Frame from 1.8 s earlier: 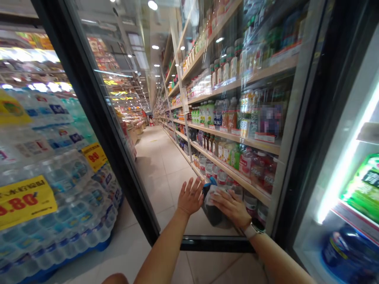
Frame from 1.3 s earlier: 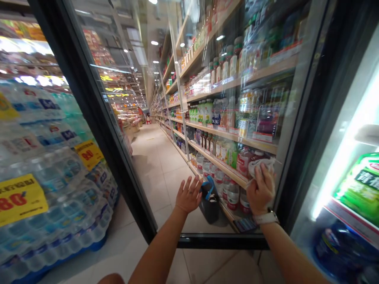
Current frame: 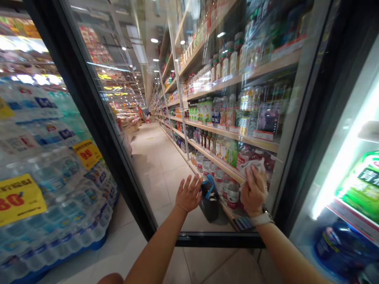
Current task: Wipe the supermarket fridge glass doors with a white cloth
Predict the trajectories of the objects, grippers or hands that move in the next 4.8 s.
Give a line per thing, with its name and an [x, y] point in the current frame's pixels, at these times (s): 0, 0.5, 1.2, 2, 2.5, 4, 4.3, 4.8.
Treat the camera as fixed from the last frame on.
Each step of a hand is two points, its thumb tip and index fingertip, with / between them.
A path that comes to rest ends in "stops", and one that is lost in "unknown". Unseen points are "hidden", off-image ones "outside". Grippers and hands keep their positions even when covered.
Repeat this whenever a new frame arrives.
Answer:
white cloth: [252, 169] [208, 213] [243, 172] [215, 190] [240, 176] [219, 191] [208, 212] [255, 165]
right hand: [249, 182]/[245, 169] [209, 223]/[201, 221] [244, 183]/[235, 173] [222, 198]/[212, 195] [239, 186]/[232, 176] [223, 201]/[212, 195] [210, 221]/[201, 219] [254, 178]/[248, 165]

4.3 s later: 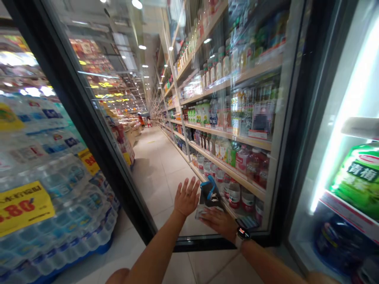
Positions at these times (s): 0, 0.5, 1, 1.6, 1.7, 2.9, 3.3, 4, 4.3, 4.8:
white cloth: [207, 211] [248, 164] [220, 184] [208, 200] [210, 192] [207, 206] [263, 164] [211, 207] [207, 207] [274, 164]
right hand: [209, 220]/[200, 219] [248, 177]/[242, 165] [223, 196]/[213, 190] [213, 208]/[203, 206] [217, 200]/[206, 198] [210, 214]/[201, 213] [260, 174]/[255, 163] [216, 216]/[205, 214] [211, 214]/[203, 214] [267, 173]/[269, 160]

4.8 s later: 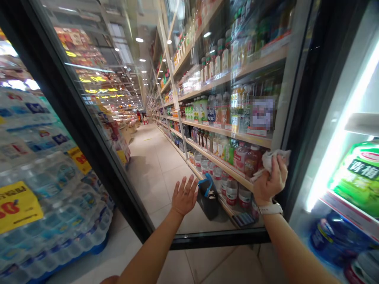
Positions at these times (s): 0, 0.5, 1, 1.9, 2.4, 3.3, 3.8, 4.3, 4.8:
white cloth: [274, 162] [211, 193] [211, 189] [207, 200] [206, 200] [211, 195] [205, 215] [245, 161] [219, 180]
right hand: [267, 171]/[270, 157] [218, 203]/[206, 199] [218, 196]/[207, 194] [214, 208]/[203, 206] [210, 207]/[201, 206] [215, 204]/[204, 201] [205, 222]/[197, 222] [245, 171]/[238, 160] [222, 189]/[211, 183]

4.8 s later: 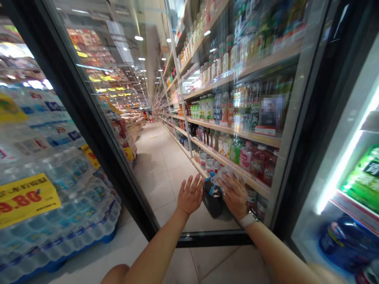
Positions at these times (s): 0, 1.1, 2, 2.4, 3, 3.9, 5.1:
white cloth: [224, 177] [270, 159] [210, 202] [265, 160] [221, 186] [255, 160] [221, 182]
right hand: [228, 187]/[217, 180] [261, 170]/[263, 156] [213, 210]/[204, 208] [259, 171]/[255, 159] [224, 195]/[213, 191] [248, 171]/[241, 160] [222, 192]/[213, 190]

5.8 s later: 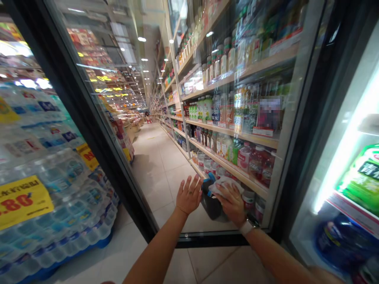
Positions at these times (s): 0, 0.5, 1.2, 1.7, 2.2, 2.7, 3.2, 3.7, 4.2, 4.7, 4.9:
white cloth: [223, 186] [208, 209] [258, 167] [209, 213] [224, 181] [257, 170] [208, 211] [240, 172] [250, 170] [208, 210] [209, 200]
right hand: [223, 197]/[212, 194] [206, 219]/[200, 216] [248, 178]/[243, 165] [205, 224]/[199, 220] [224, 191]/[216, 189] [249, 181]/[243, 169] [205, 222]/[199, 218] [237, 183]/[227, 178] [242, 182]/[237, 170] [206, 220]/[199, 219] [208, 211]/[201, 209]

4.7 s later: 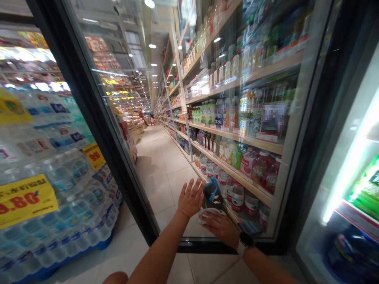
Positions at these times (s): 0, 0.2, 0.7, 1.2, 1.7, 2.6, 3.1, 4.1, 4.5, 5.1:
white cloth: [211, 216] [212, 205] [272, 171] [218, 198] [213, 203] [232, 189] [207, 219] [266, 172] [214, 205] [212, 205]
right hand: [208, 227]/[201, 224] [210, 216]/[204, 214] [262, 182]/[266, 168] [219, 209]/[209, 204] [214, 215]/[206, 212] [228, 200]/[218, 193] [204, 229]/[199, 225] [258, 184]/[253, 168] [214, 214]/[205, 212] [211, 217]/[204, 215]

